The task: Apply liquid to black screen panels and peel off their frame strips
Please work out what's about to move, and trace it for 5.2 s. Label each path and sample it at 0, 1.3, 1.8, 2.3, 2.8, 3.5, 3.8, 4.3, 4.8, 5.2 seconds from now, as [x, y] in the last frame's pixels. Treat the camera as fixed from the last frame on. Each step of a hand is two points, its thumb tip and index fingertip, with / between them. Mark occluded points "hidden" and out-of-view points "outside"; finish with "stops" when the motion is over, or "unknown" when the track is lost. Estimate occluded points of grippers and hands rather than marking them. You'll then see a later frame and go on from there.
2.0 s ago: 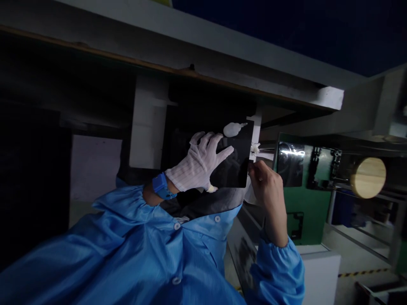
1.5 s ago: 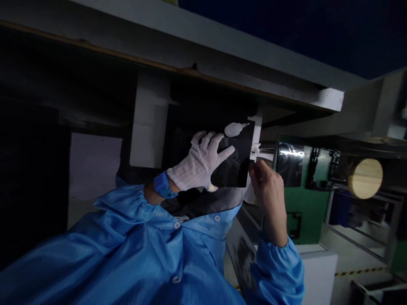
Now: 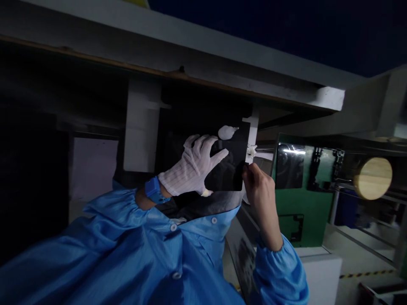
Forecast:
white squeeze bottle: [227, 132] [227, 132] [227, 132] [227, 132] [227, 132] [227, 132] [227, 132] [227, 132] [290, 196] [264, 213]
left hand: [208, 187]/[223, 149] [216, 189]/[228, 149] [215, 189]/[228, 149] [214, 190]/[229, 150] [212, 188]/[229, 149] [215, 189]/[228, 149] [217, 189]/[231, 149] [215, 187]/[229, 148] stops
right hand: [245, 170]/[247, 178] [252, 168]/[255, 178] [254, 167]/[261, 178] [253, 164]/[258, 178] [254, 164]/[258, 178] [254, 165]/[258, 179] [258, 165]/[261, 180] [231, 137]/[241, 124] [295, 195]/[286, 179] [262, 208]/[261, 209]

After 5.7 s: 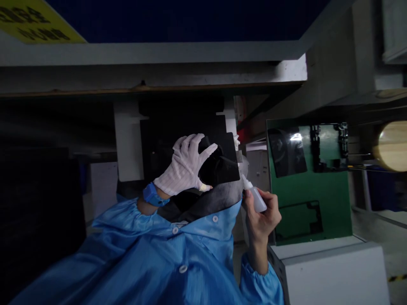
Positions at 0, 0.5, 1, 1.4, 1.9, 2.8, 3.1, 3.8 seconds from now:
white squeeze bottle: [256, 197] [256, 196] [256, 197] [255, 196] [258, 196] [253, 179] [268, 158] [203, 108]
left hand: [207, 184]/[212, 144] [207, 185]/[212, 144] [207, 183]/[212, 143] [207, 183]/[212, 143] [207, 185]/[212, 144] [208, 187]/[213, 144] [210, 185]/[217, 143] [203, 191]/[215, 146]
right hand: [248, 190]/[253, 196] [248, 190]/[253, 195] [248, 190]/[253, 196] [246, 190]/[252, 196] [248, 189]/[255, 193] [246, 172]/[253, 179] [261, 156]/[271, 158] [199, 118]/[195, 105]

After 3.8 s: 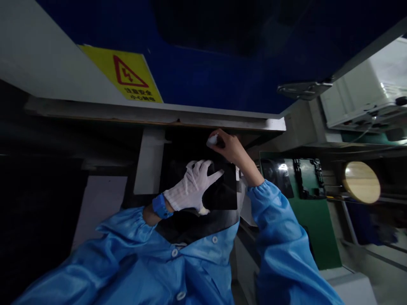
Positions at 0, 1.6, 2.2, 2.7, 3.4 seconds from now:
black screen panel: [202, 186] [177, 242] [211, 291] outside [221, 304]
left hand: [207, 209]/[219, 169] [175, 272]/[190, 247] [207, 276]/[215, 287] [218, 300]/[223, 296] [216, 300]/[222, 290]
right hand: [210, 147]/[208, 138] [186, 247]/[191, 236] [231, 296]/[229, 296] outside outside/[228, 301]

